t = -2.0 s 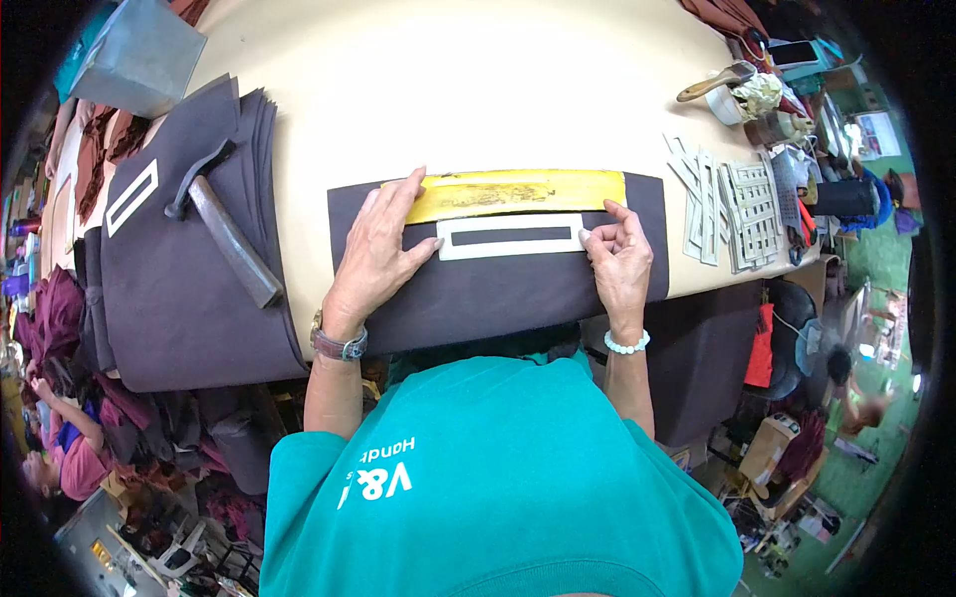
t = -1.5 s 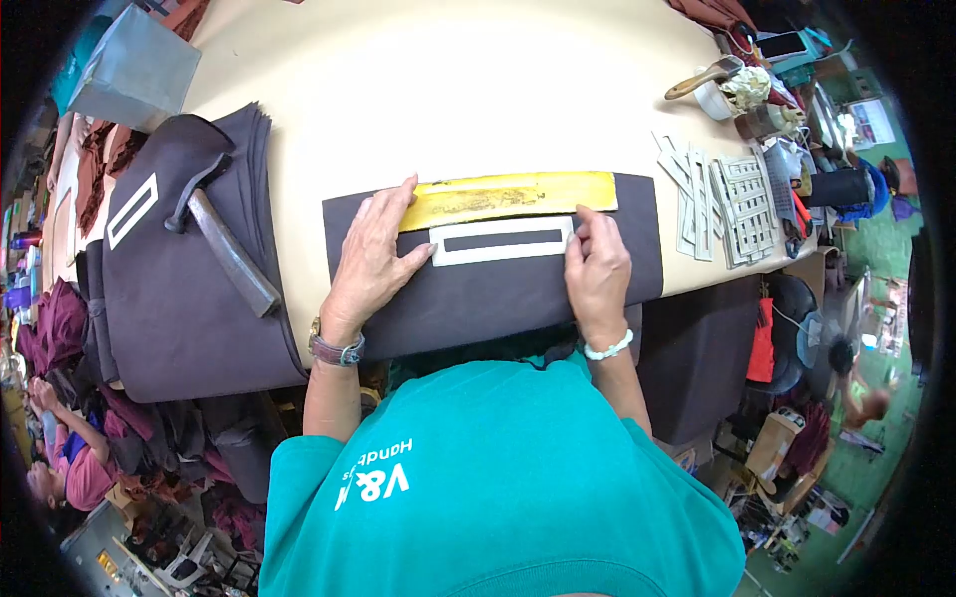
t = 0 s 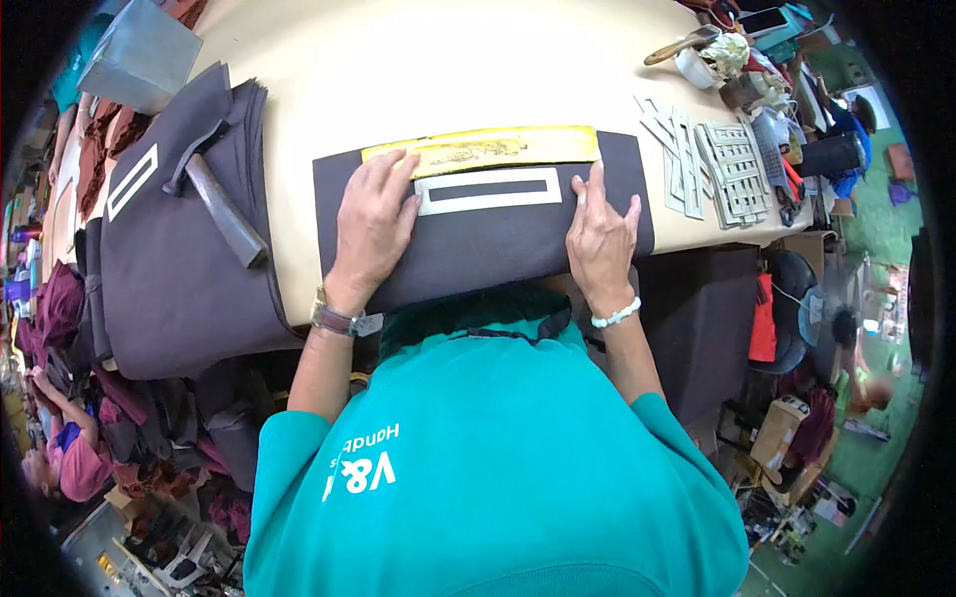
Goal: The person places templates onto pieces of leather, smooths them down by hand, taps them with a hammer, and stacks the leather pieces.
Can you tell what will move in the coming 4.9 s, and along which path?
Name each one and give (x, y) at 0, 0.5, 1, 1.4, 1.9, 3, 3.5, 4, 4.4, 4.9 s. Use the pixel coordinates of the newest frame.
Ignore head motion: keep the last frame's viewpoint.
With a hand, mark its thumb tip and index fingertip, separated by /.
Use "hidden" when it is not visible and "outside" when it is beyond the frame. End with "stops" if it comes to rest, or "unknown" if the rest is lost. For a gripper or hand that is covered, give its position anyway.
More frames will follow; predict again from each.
yellow strip template: (481, 149) (479, 149) (536, 22) (567, 32) stops
dark leather piece: (485, 242) (485, 242) (485, 242) (493, 243) (401, 258) (174, 254) (165, 256) (173, 253) stops
white slotted rectangular template: (488, 190) (488, 190) (488, 190) (488, 190) (396, 192) (126, 176) (134, 175) (139, 178) (148, 171) (139, 177)
claw hammer: (218, 199) (218, 199) (218, 199) (218, 199) (218, 199) (218, 199) (218, 199) (240, 132) (124, 243) (190, 170)
left hand: (416, 198)/(414, 151) (407, 238)/(386, 196) (405, 229)/(375, 192) (349, 234)/(313, 217) (209, 252)/(190, 229) (105, 199)/(90, 199) (134, 166)/(111, 168) (160, 150)/(142, 155) (178, 147)/(157, 144) (165, 143)/(142, 154)
right hand: (579, 204)/(597, 168) (565, 186)/(595, 153) (564, 53)/(573, 28) (636, 226)/(652, 219) (630, 168)/(640, 128) (194, 145)/(198, 124) (199, 197)/(187, 143) (259, 170)/(263, 115) (143, 283)/(140, 216) (188, 213)/(209, 162)

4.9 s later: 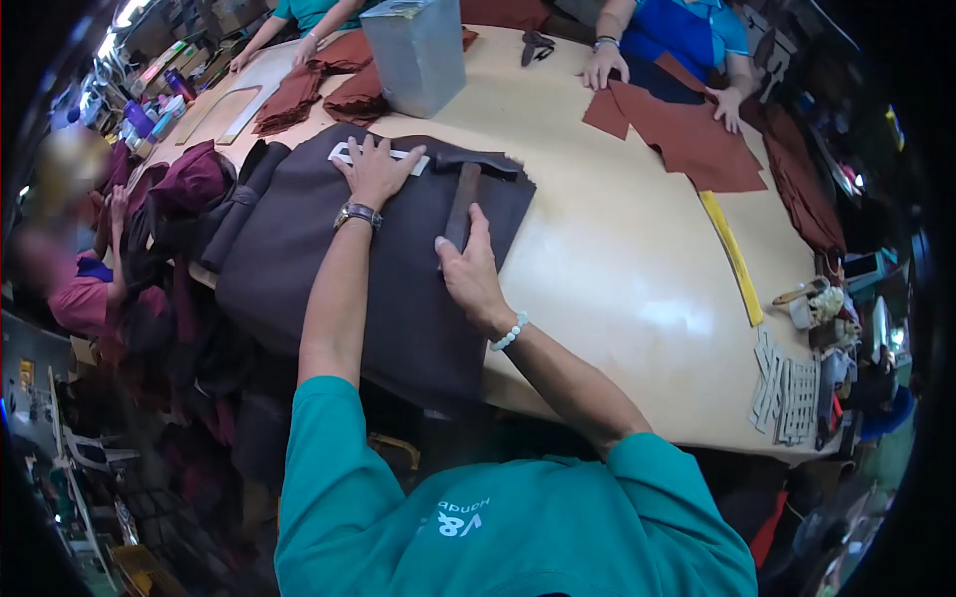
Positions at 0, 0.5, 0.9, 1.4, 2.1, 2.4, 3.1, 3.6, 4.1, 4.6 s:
claw hammer: (462, 206) (479, 219) stops
dark leather piece: hidden hidden (752, 524) (735, 531) (738, 536) (725, 526) (797, 510) (662, 366) (616, 349) (647, 366)
left hand: (420, 152)/(382, 139) (589, 269)/(592, 215) (676, 417)/(690, 377) stops
right hand: (441, 240)/(472, 211) (707, 395)/(719, 368) (749, 479)/(761, 469) (773, 474)/(771, 479) (781, 474)/(776, 474) (767, 477)/(763, 478) (840, 541)/(846, 526) (644, 312)/(655, 263) (653, 404)/(694, 354) (716, 406)/(729, 385)

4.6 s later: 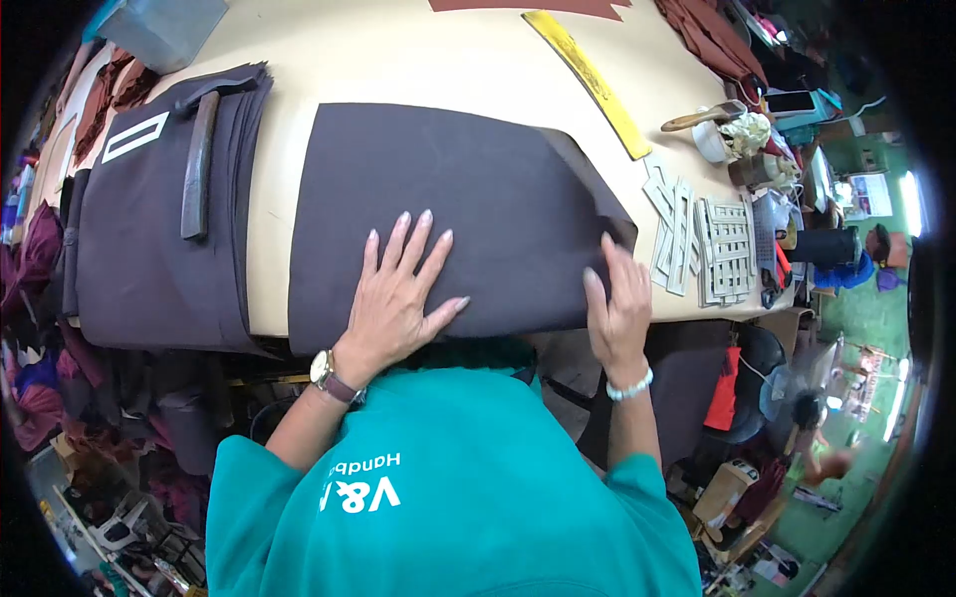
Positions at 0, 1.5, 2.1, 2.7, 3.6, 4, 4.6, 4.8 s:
yellow strip template: (592, 81) (470, 189) (464, 165) stops
left hand: (459, 300)/(448, 235) (378, 222)/(368, 177) (369, 206)/(353, 161) (373, 205)/(354, 161) (375, 207)/(360, 166) (375, 206)/(361, 168) unknown
right hand: (580, 277)/(602, 243) (574, 214)/(599, 192) (577, 203)/(594, 181) (569, 204)/(591, 179) (565, 205)/(582, 181) stops

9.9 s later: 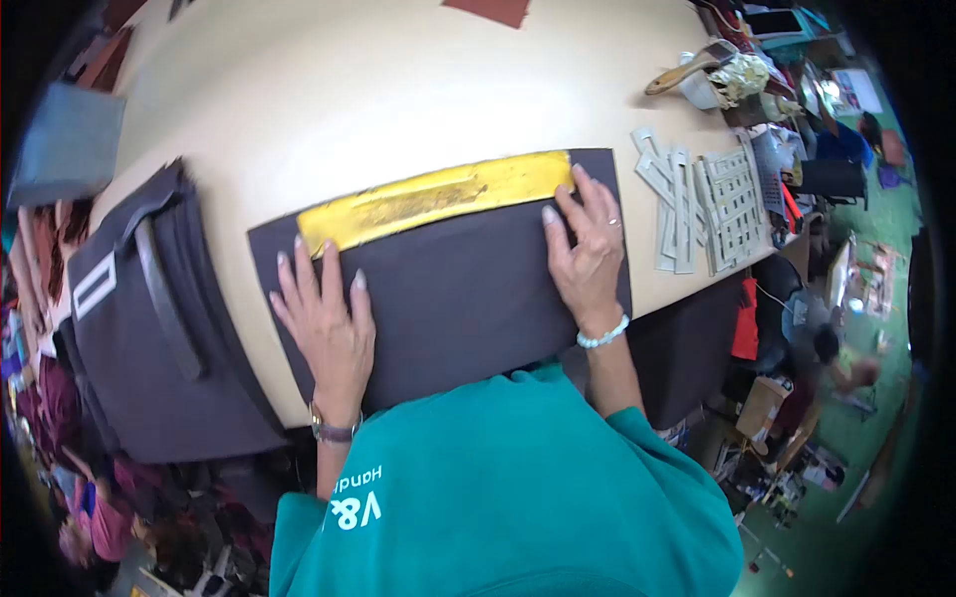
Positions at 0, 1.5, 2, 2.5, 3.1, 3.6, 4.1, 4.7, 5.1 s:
white slotted rectangular template: hidden (673, 171) (752, 145) (461, 235) (450, 241) (449, 244) (446, 244) stops
left hand: (356, 280)/(328, 243) (392, 252)/(370, 217) (384, 242)/(368, 216) (331, 223)/(336, 210) (356, 261)/(335, 207) (353, 262)/(335, 210) (354, 263)/(337, 205) (365, 282)/(374, 264) (363, 298)/(380, 262)
right hand: (553, 215)/(564, 192) (668, 162)/(687, 163) (800, 158)/(806, 153) (534, 234)/(538, 207) (517, 226)/(530, 194) (531, 224)/(545, 193) (527, 231)/(548, 200) (501, 239)/(507, 222) (446, 272)/(466, 216)

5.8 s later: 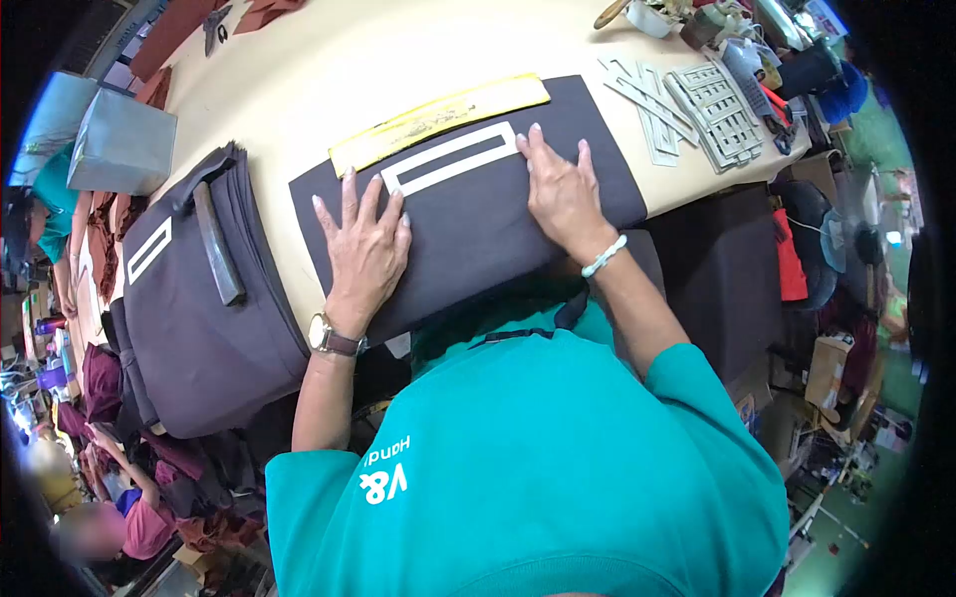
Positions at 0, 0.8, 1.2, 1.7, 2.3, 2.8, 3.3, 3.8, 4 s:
yellow strip template: (438, 118) (456, 75) (515, 4) stops
claw hammer: (214, 237) (214, 237) (214, 237) hidden hidden hidden (220, 200) (143, 193) (144, 235)
dark leather piece: (471, 221) (471, 221) (478, 209) (198, 341) (210, 329) (214, 321) (221, 317) stops
white slotted rectangular template: (450, 158) (450, 158) (460, 163) (70, 283) (130, 260) (146, 252) stops
left hand: (399, 219)/(399, 187) (354, 197)/(295, 180) (348, 234)/(334, 230) (67, 431)/(43, 411) (108, 320)/(100, 304) (145, 242)/(125, 244) (157, 231)/(142, 237) (149, 233)/(130, 240) (142, 247)/(125, 260)
right hand: (534, 167)/(529, 130) (471, 76)/(467, 67) (597, 137)/(614, 131) (212, 38)/(212, 16) (180, 206)/(175, 186) (188, 207)/(178, 179) (220, 223)/(209, 167) (158, 257)/(155, 215) (160, 262)/(148, 229)

